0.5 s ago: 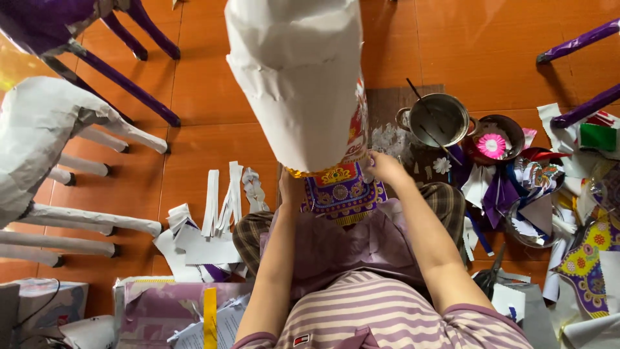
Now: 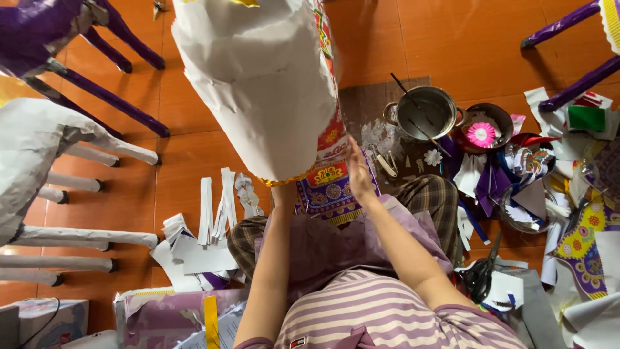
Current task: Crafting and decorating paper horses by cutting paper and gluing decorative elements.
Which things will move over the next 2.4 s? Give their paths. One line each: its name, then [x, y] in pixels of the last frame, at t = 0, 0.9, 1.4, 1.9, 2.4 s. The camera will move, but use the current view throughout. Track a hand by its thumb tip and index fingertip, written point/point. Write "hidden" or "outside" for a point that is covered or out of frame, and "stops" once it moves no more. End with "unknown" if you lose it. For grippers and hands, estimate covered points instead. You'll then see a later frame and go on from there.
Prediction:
white paper horse with red patterned trim: [269, 92] [350, 84] [336, 86] [284, 92] [312, 87]
left hand: [302, 170]/[292, 162] [274, 135]/[267, 127] [269, 146]/[262, 142] [289, 165]/[283, 152] [295, 177]/[295, 162]
right hand: [355, 149]/[348, 133] [334, 116]/[342, 100] [346, 134]/[349, 111] [338, 160]/[337, 143] [290, 163]/[299, 159]

